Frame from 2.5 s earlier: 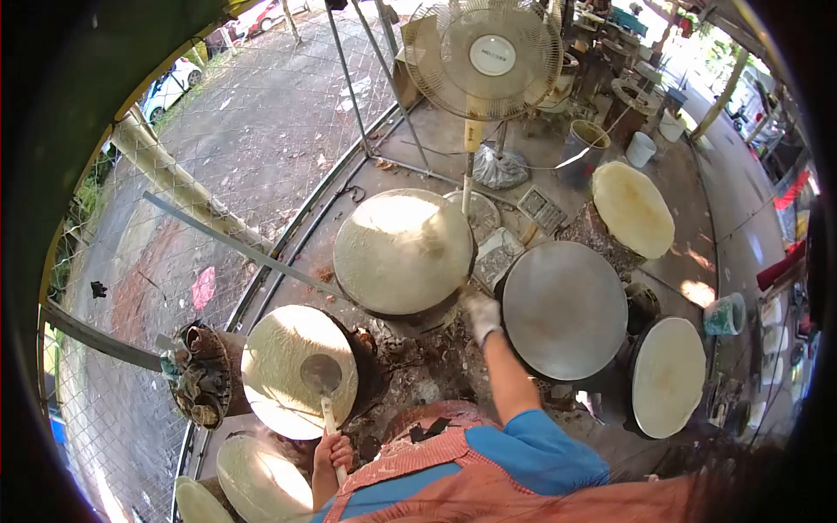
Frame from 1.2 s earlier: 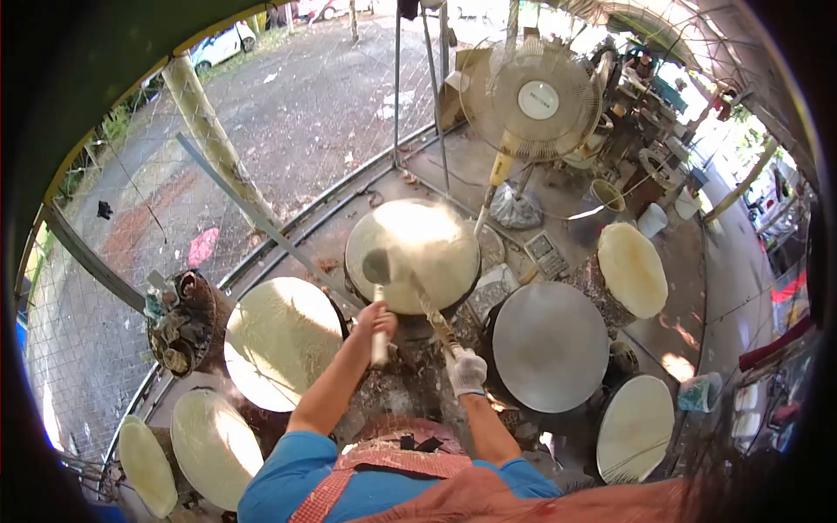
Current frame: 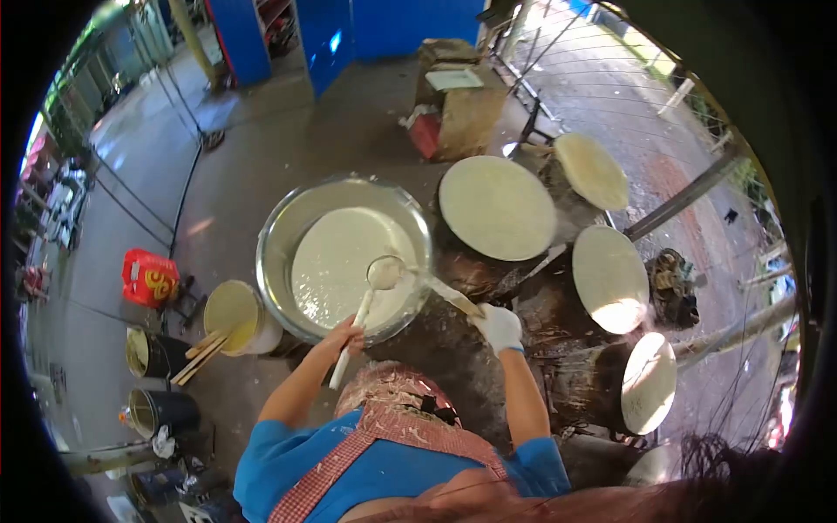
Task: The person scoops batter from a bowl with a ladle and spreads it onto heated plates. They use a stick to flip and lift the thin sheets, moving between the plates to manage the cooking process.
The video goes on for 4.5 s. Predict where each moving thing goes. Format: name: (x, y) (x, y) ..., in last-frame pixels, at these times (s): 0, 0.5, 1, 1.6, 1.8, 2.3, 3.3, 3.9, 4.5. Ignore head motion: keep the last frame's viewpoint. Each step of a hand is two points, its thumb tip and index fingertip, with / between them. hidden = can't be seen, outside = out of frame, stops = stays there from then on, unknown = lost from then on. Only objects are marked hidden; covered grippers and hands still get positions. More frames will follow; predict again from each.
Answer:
metal ladle with pale handle: (366, 303) (335, 300) (273, 119) (546, 336) (554, 447) outside (586, 512) (587, 507) (567, 466)
long wooden spreading stick: (447, 293) (383, 319) (409, 172) (530, 393) (502, 486) outside outside outside outside
left hand: (362, 330)/(366, 317) (341, 300)/(335, 308) (268, 164)/(274, 132) (532, 335)/(535, 340) (552, 440)/(551, 451) outside (579, 501)/(590, 509) (578, 501)/(591, 505) (559, 469)/(560, 460)
right hand: (470, 320)/(478, 316) (404, 349)/(420, 351) (440, 274)/(454, 264) (499, 448)/(497, 443) (448, 519)/(452, 516) outside outside outside outside

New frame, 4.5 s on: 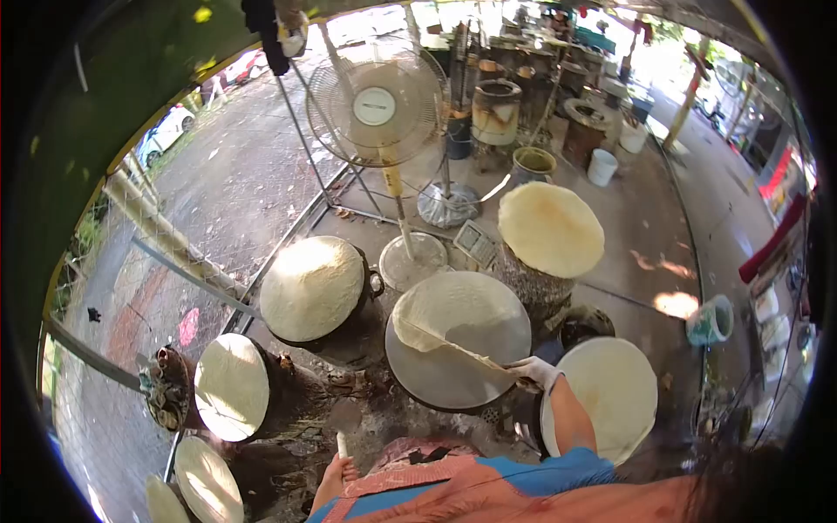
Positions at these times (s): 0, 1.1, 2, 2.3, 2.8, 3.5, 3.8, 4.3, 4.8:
metal ladle with pale handle: (341, 442) (339, 480) (291, 467) (292, 472) (334, 465) (334, 470) (322, 457) (338, 427) (418, 389)
long wooden spreading stick: (463, 352) (430, 344) (469, 427) (476, 419) (501, 380) (464, 388) (460, 403) (516, 388) (465, 412)
left hand: (349, 457)/(344, 450) (346, 489)/(343, 497) (292, 480)/(293, 480) (291, 483)/(298, 477) (332, 470)/(333, 473) (332, 475)/(324, 484) (319, 463)/(312, 473) (336, 438)/(327, 448) (425, 398)/(421, 402)
right hand: (506, 365)/(502, 361) (488, 338)/(482, 335) (460, 465)/(468, 462) (480, 455)/(485, 452) (499, 418)/(504, 416) (475, 405)/(480, 398) (466, 424)/(467, 419) (514, 407)/(520, 407) (470, 453)/(480, 452)

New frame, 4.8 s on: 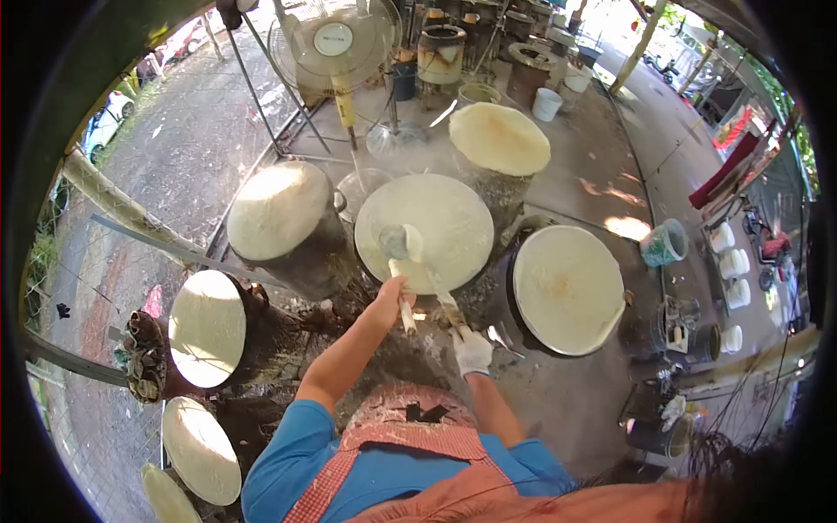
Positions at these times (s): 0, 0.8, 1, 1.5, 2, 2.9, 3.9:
metal ladle with pale handle: (396, 272) (401, 370) (396, 382) (361, 370) (372, 355) (379, 358) outside
long wooden spreading stick: (443, 295) (490, 291) (490, 304) (595, 172) (523, 91) (566, 139) outside
thin round cooked sheet: (568, 289) (568, 289) (568, 289) (610, 240) (589, 168) (495, 143) hidden
left hand: (403, 281)/(400, 285) (393, 381)/(407, 378) (390, 395)/(401, 388) (356, 381)/(351, 390) (369, 370)/(378, 359) (377, 359)/(378, 359) outside
right hand: (456, 337)/(465, 337) (536, 337)/(545, 336) (543, 331)/(547, 329) (646, 232)/(650, 227) (579, 102)/(581, 98) (536, 161)/(537, 169) outside

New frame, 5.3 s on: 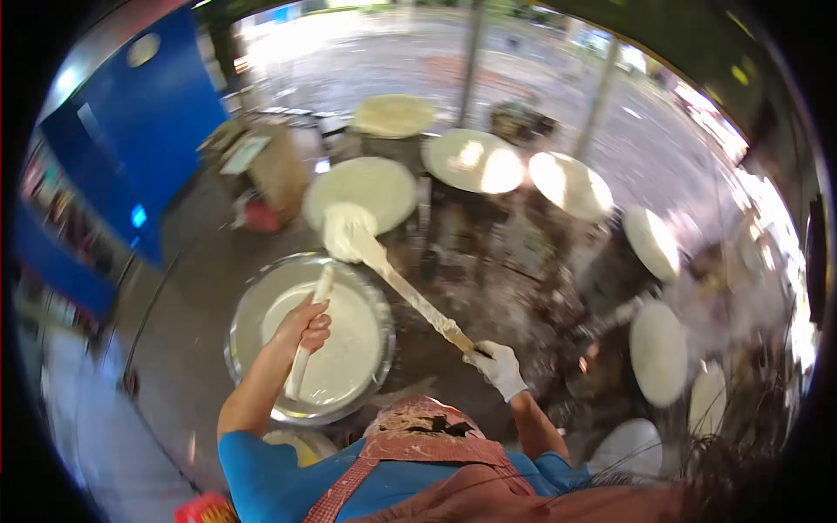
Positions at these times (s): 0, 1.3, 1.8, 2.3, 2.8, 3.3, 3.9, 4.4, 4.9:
metal ladle with pale handle: (324, 282) (669, 460) (613, 417) (611, 417) (612, 420) (585, 399) (557, 396) (529, 393) (539, 362)
long wooden spreading stick: (413, 297) (622, 509) (619, 517) (637, 470) (630, 519) (642, 480) (615, 482) (609, 497) outside
left hand: (324, 306)/(326, 292) (647, 461)/(667, 455) (595, 416)/(619, 411) (590, 416)/(614, 411) (592, 420)/(616, 413) (564, 412)/(579, 394) (541, 418)/(551, 393) (515, 415)/(522, 389) (523, 374)/(537, 355)
right hand: (466, 359)/(468, 355) (595, 518)/(590, 522) (598, 516)/(594, 516) (608, 492)/(608, 490) outside (623, 513)/(620, 508) outside/(602, 518) outside outside

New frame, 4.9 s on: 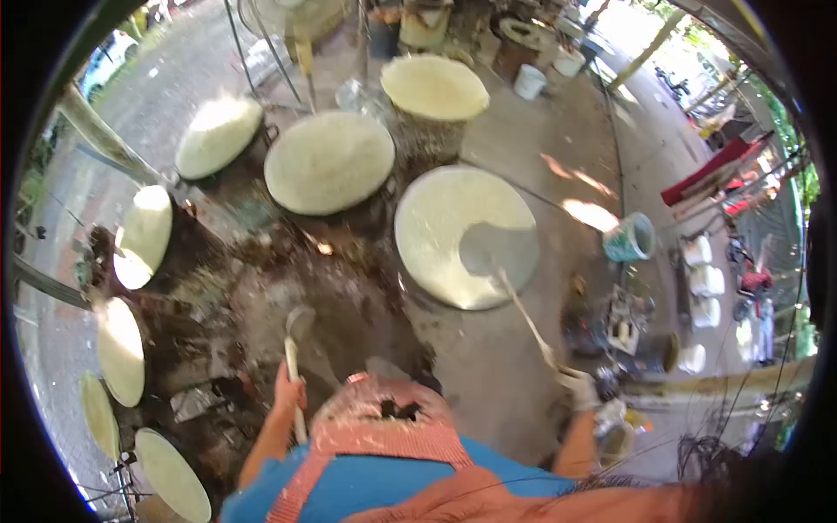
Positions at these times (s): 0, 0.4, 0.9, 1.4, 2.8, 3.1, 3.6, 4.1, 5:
metal ladle with pale handle: (292, 358) (285, 350) (296, 364) (342, 355) (346, 304) (401, 266) (380, 288) (294, 313) (225, 470)
long wooden spreading stick: (526, 316) (471, 327) (498, 298) (475, 319) (505, 286) (517, 300) (456, 317) (361, 270) (149, 391)
left hand: (302, 383)/(285, 357) (286, 377)/(287, 353) (297, 387)/(299, 370) (338, 375)/(329, 387) (344, 318)/(339, 323) (408, 279)/(394, 285) (389, 310)/(387, 307) (298, 325)/(309, 317) (229, 467)/(239, 474)
right hand: (559, 377)/(557, 370) (467, 372)/(474, 371) (490, 334)/(491, 334) (481, 355)/(485, 353) (513, 325)/(519, 325) (521, 338)/(526, 338) (464, 375)/(474, 363) (400, 326)/(405, 309) (170, 368)/(172, 362)

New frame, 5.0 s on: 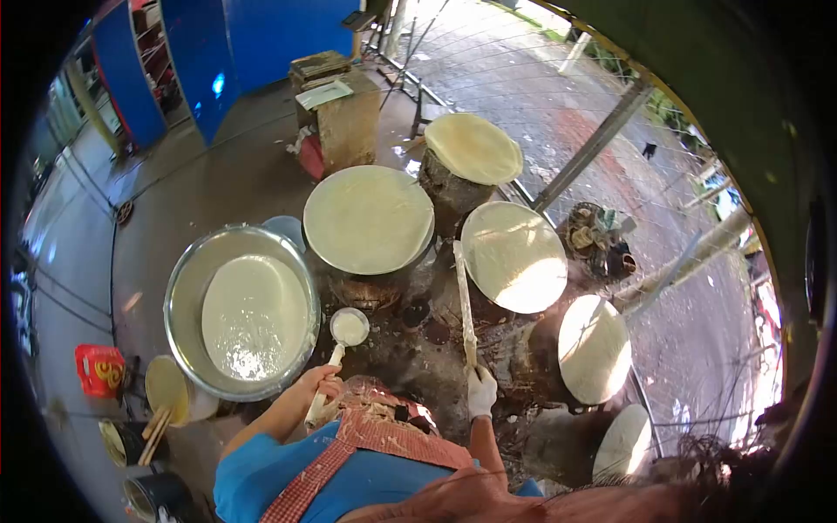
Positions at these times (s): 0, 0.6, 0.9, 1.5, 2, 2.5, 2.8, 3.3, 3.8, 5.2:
metal ladle with pale handle: (336, 356) (398, 194) (392, 197) (379, 199) (352, 201) (392, 188) (392, 193) (375, 183) (318, 240) (420, 358)
long wooden spreading stick: (466, 307) (436, 215) (427, 218) (429, 219) (415, 199) (428, 206) (419, 210) (416, 196) (418, 211) (523, 362)
left hand: (337, 364)/(323, 376) (404, 200)/(400, 203) (400, 201)/(394, 205) (388, 200)/(382, 205) (354, 210)/(343, 221) (401, 190)/(394, 197) (402, 198)/(395, 198) (374, 186)/(371, 196) (314, 249)/(322, 241) (412, 364)/(423, 364)
right hand: (470, 369)/(474, 367) (442, 261)/(444, 252) (436, 255)/(439, 252) (434, 251)/(439, 253) (424, 257)/(427, 248) (431, 254)/(434, 248) (428, 249)/(428, 248) (429, 250)/(427, 244) (428, 243)/(432, 245) (529, 417)/(541, 408)

